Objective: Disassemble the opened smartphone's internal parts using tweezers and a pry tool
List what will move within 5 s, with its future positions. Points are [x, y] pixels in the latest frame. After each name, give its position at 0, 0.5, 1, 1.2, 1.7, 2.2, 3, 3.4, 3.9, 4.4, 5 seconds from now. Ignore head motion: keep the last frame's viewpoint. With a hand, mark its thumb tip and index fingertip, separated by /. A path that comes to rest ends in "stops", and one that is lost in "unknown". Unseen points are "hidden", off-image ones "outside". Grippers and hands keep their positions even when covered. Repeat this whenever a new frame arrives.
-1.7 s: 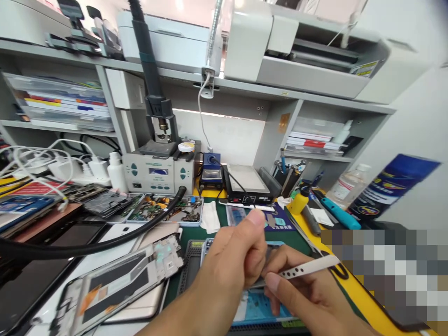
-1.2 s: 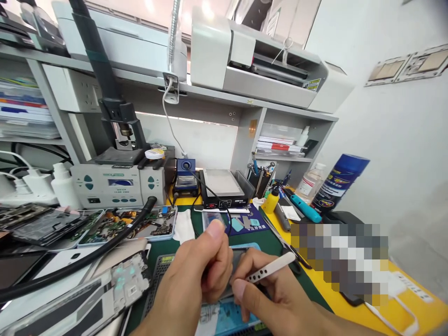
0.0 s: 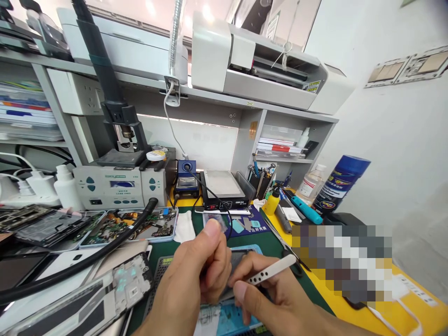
metal tweezers with perforated handle: [261, 276] [259, 273] [258, 264] [258, 265] [258, 265] [259, 265] [259, 265] [258, 266] [260, 264] [256, 266] [256, 269]
left hand: [217, 215]/[209, 280] [208, 200]/[194, 258] [205, 196]/[188, 255] [207, 201]/[193, 260] [205, 203]/[197, 263] [206, 207]/[199, 269] [213, 212]/[201, 274] [213, 213]/[202, 276] [218, 241]/[201, 299] [214, 248]/[192, 303] [213, 237]/[193, 292]
right hand: [234, 280]/[235, 295] [234, 271]/[238, 294] [228, 267]/[240, 296] [227, 269]/[235, 288] [227, 272]/[236, 295] [228, 269]/[238, 296] [228, 270]/[238, 298] [228, 269]/[236, 294] [226, 269]/[235, 293] [229, 266]/[237, 304] [230, 272]/[239, 307]

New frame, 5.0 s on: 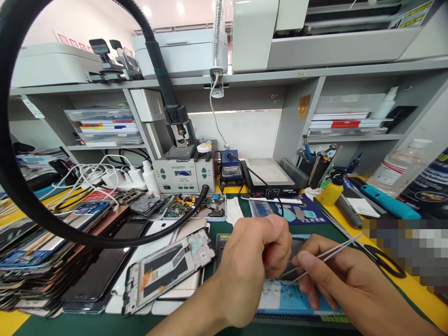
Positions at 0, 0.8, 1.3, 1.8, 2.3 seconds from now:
left hand: [278, 218]/[264, 262] [280, 212]/[278, 263] [279, 205]/[283, 261] [279, 206]/[284, 266] [276, 205]/[282, 265]
right hand: [293, 254]/[303, 290] [298, 252]/[305, 275] [299, 251]/[304, 275] [299, 253]/[304, 278] [296, 254]/[306, 282]

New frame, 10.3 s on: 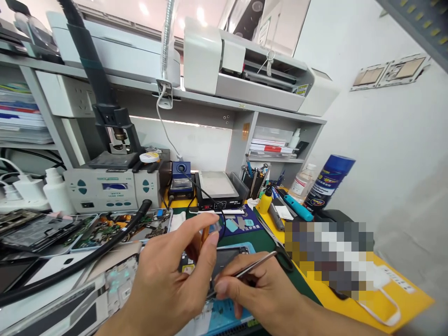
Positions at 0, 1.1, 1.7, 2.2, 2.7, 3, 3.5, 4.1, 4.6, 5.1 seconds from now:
small orange-handled screwdriver: [202, 245] [203, 243] [200, 247] [201, 248] [188, 243] [176, 242] [184, 254] hidden hidden [180, 267]
left hand: [211, 237]/[219, 221] [211, 237]/[219, 221] [213, 238]/[222, 224] [210, 240]/[221, 223] [194, 207]/[196, 251] [184, 202]/[184, 251] [191, 207]/[191, 256] [196, 209]/[195, 255] [200, 217]/[199, 261] [198, 223]/[203, 253]
right hand: [209, 292]/[217, 297] [211, 285]/[218, 287] [215, 277]/[220, 297] [216, 273]/[232, 316] [214, 274]/[223, 305] [214, 276]/[230, 314] [215, 272]/[231, 317] [215, 270]/[229, 315] [217, 271]/[232, 315] [215, 273]/[226, 307]

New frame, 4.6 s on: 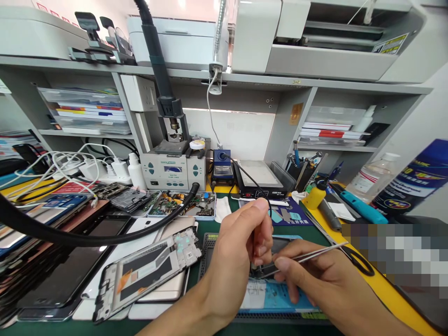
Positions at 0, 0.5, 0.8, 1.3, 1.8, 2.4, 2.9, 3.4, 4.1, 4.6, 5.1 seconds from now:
metal tweezers with perforated handle: [303, 258] [304, 261] [305, 260] [308, 262] [310, 266] [311, 269] stops
small orange-handled screwdriver: hidden [250, 244] [249, 249] [250, 253] [250, 255] [251, 256] stops
left hand: [265, 200]/[267, 242] [263, 206]/[273, 235] [267, 202]/[268, 231] [267, 199]/[270, 231] stops
right hand: [273, 256]/[290, 302] [271, 258]/[282, 293] [273, 255]/[281, 284] [274, 256]/[290, 298] [274, 261]/[292, 303] [274, 262]/[291, 302] [275, 269]/[289, 305] [277, 269]/[290, 305] [276, 265]/[290, 303] [276, 263]/[292, 301] [278, 262]/[290, 299]

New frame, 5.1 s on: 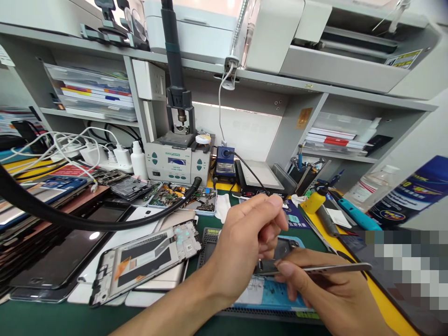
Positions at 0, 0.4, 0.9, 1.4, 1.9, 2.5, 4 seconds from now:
right hand: [281, 260]/[290, 297] [282, 261]/[289, 295] [283, 260]/[288, 293] [283, 259]/[287, 285] [284, 260]/[287, 292] stops

